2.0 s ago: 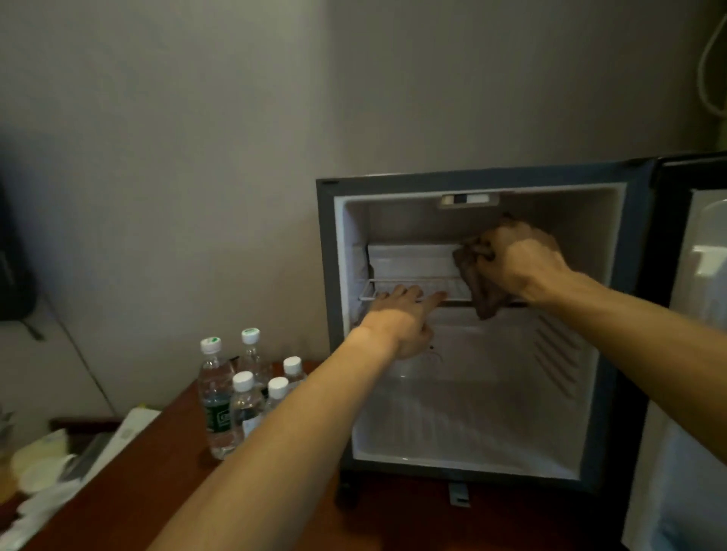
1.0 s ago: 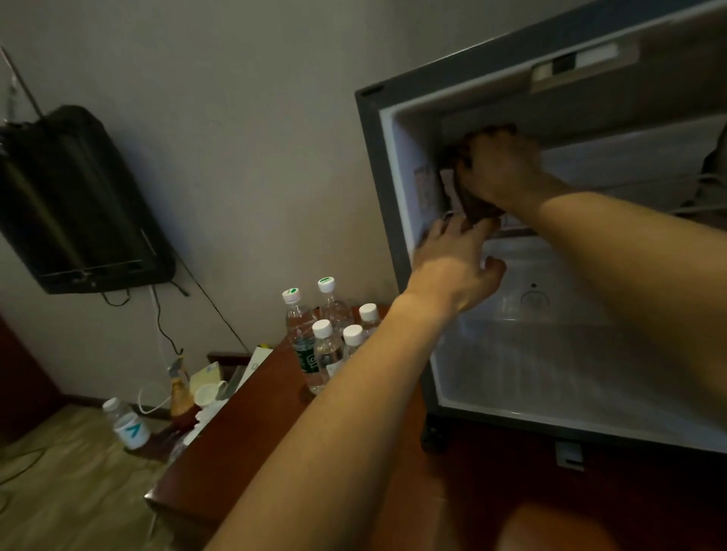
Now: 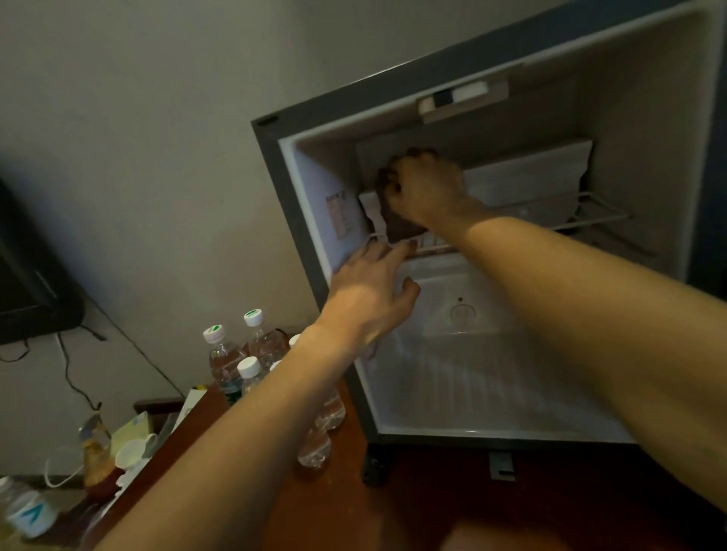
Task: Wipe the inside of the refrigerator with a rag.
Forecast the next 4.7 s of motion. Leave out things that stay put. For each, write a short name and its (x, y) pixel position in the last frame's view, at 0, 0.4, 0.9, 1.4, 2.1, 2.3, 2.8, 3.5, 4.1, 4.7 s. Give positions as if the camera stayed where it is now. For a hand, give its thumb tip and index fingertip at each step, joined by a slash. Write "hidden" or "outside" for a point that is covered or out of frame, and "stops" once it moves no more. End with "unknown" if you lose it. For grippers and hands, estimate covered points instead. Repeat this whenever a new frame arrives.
brown cleaning rag: (398, 199) (484, 184) (402, 196) (402, 193) (372, 162) (412, 152) (430, 148) (467, 138) (382, 161) (441, 144)
left hand: (411, 278)/(408, 241) (410, 276)/(408, 237) (412, 275)/(407, 242) (413, 272)/(406, 238) (418, 276)/(410, 232) (417, 273)/(409, 230) (428, 263)/(414, 227) (424, 262)/(412, 230) (427, 265)/(416, 234) (424, 262)/(412, 226)
right hand: (386, 181)/(395, 176) (479, 153)/(487, 149) (389, 175)/(406, 177) (413, 187)/(410, 172) (382, 170)/(378, 157) (423, 156)/(422, 145) (434, 150)/(437, 142) (478, 140)/(480, 134) (390, 165)/(397, 153) (448, 153)/(450, 148)

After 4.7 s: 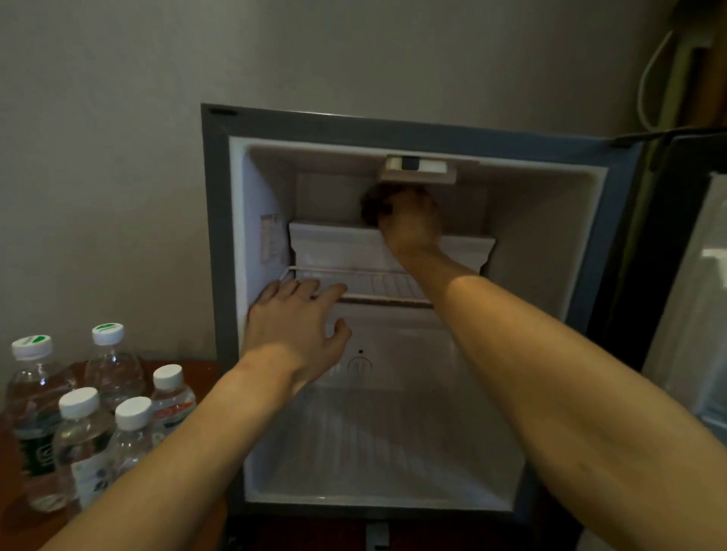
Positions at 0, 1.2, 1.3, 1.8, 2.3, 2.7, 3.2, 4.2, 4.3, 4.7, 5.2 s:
brown cleaning rag: (379, 202) (355, 202) (389, 205) (425, 208) (338, 200) (439, 207) (311, 196) (429, 208) (393, 205) (302, 198) (448, 208)
left hand: (349, 309)/(342, 270) (348, 311)/(341, 276) (349, 307)/(342, 271) (346, 315)/(340, 282) (346, 317)/(341, 279) (345, 320)/(340, 281) (342, 343)/(330, 302) (348, 321)/(337, 288) (349, 319)/(340, 283) (346, 315)/(339, 286) (350, 316)/(343, 274)
right hand: (384, 212)/(385, 208) (360, 206)/(364, 197) (393, 208)/(396, 200) (419, 212)/(430, 206) (347, 204)/(352, 193) (436, 213)/(445, 199) (314, 203)/(316, 188) (427, 215)/(437, 204) (393, 214)/(400, 207) (308, 204)/(314, 182) (446, 222)/(457, 204)

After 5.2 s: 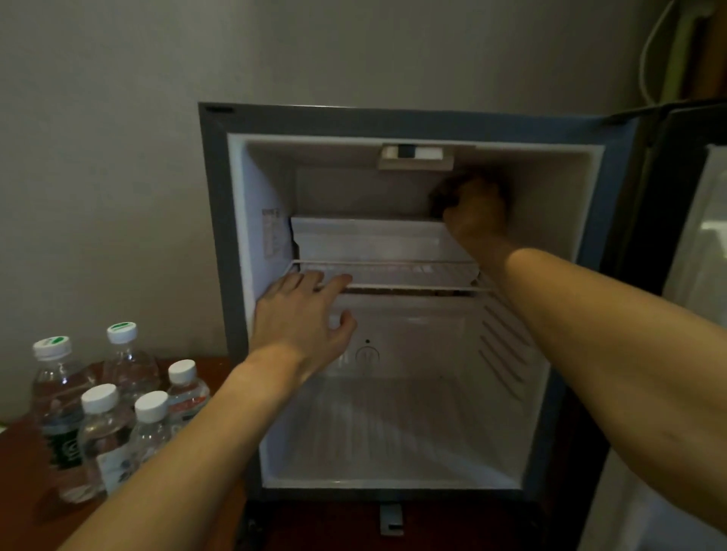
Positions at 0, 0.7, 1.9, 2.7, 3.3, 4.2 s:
brown cleaning rag: (449, 195) (353, 235) (447, 248) (335, 243) (410, 243) (428, 246)
right hand: (447, 210)/(457, 191) (360, 224)/(355, 218) (456, 255)/(446, 254) (343, 239)/(343, 227) (402, 258)/(408, 250) (443, 247)/(430, 248)

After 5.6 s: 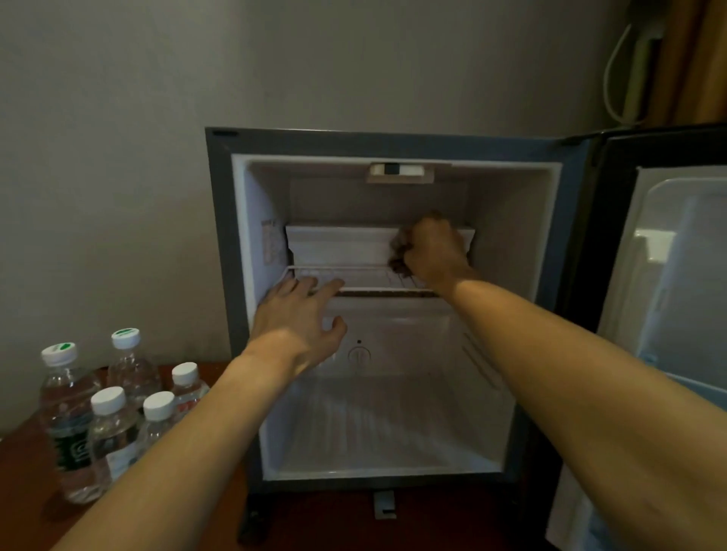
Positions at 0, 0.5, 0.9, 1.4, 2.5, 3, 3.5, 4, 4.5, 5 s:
brown cleaning rag: (402, 251) (394, 248) (296, 238) (379, 250) (285, 244) (425, 251) (363, 244) (314, 249) (434, 252) (280, 243)
left hand: (345, 311)/(338, 269) (346, 312)/(339, 269) (345, 311)/(332, 277) (345, 312)/(339, 271) (342, 310)/(327, 268) (344, 312)/(336, 271) (346, 313)/(338, 273) (345, 316)/(336, 280) (344, 313)/(338, 271) (341, 310)/(323, 269)
right hand: (415, 248)/(407, 251) (397, 250)/(401, 253) (302, 246)/(304, 240) (380, 254)/(380, 249) (289, 241)/(291, 231) (424, 261)/(425, 255) (365, 245)/(367, 245) (313, 254)/(318, 242) (429, 255)/(434, 255) (287, 238)/(289, 229)

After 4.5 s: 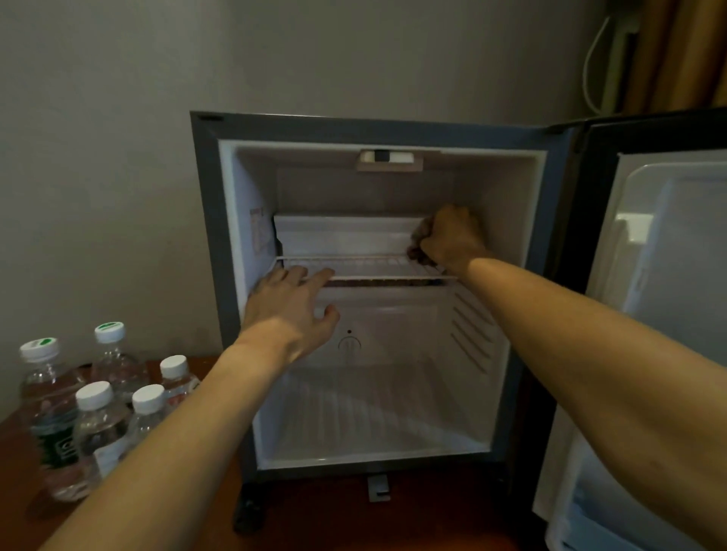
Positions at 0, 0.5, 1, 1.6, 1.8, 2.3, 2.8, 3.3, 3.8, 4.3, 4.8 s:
brown cleaning rag: (423, 241) (268, 233) (373, 243) (427, 238) (438, 256) (379, 362) (299, 334) (390, 334) (345, 330) (336, 338) (386, 335)
left hand: (336, 301)/(328, 261) (333, 298)/(313, 258) (335, 300)/(329, 260) (346, 337)/(339, 292) (351, 407)/(342, 372) (345, 443)/(340, 415) (335, 443)/(329, 438) (335, 445)/(326, 434) (336, 442)/(327, 431) (336, 441)/(328, 426) (335, 445)/(329, 423)
right hand: (418, 244)/(423, 244) (276, 228)/(278, 219) (381, 244)/(377, 242) (429, 237)/(423, 232) (442, 270)/(438, 266) (396, 357)/(387, 353) (306, 335)/(302, 326) (399, 329)/(400, 316) (354, 327)/(350, 316) (342, 333)/(337, 323) (392, 333)/(387, 323)

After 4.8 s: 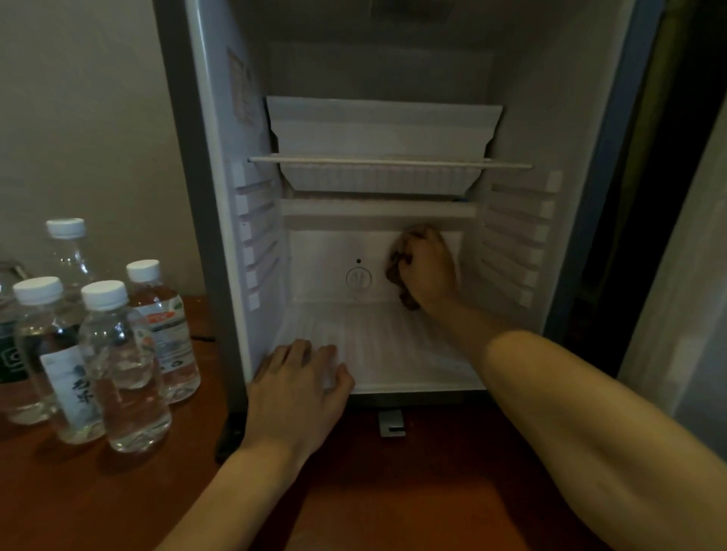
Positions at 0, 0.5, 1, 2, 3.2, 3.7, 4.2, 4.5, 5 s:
brown cleaning rag: (401, 266) (299, 260) (429, 268) (388, 266) (325, 308) (414, 311) (294, 318) (416, 317) (378, 327)
left hand: (340, 372)/(334, 355) (343, 365)/(333, 360) (341, 368)/(330, 353) (340, 369)/(330, 361) (344, 371)/(334, 344) (344, 371)/(331, 348) (341, 377)/(326, 363) (344, 369)/(334, 339) (338, 368)/(317, 338)
right hand: (409, 263)/(403, 252) (305, 271)/(301, 264) (432, 263)/(431, 255) (392, 261)/(389, 252) (323, 312)/(328, 313) (408, 311)/(417, 312) (290, 329)/(294, 325) (405, 327)/(411, 330) (374, 330)/(378, 339)

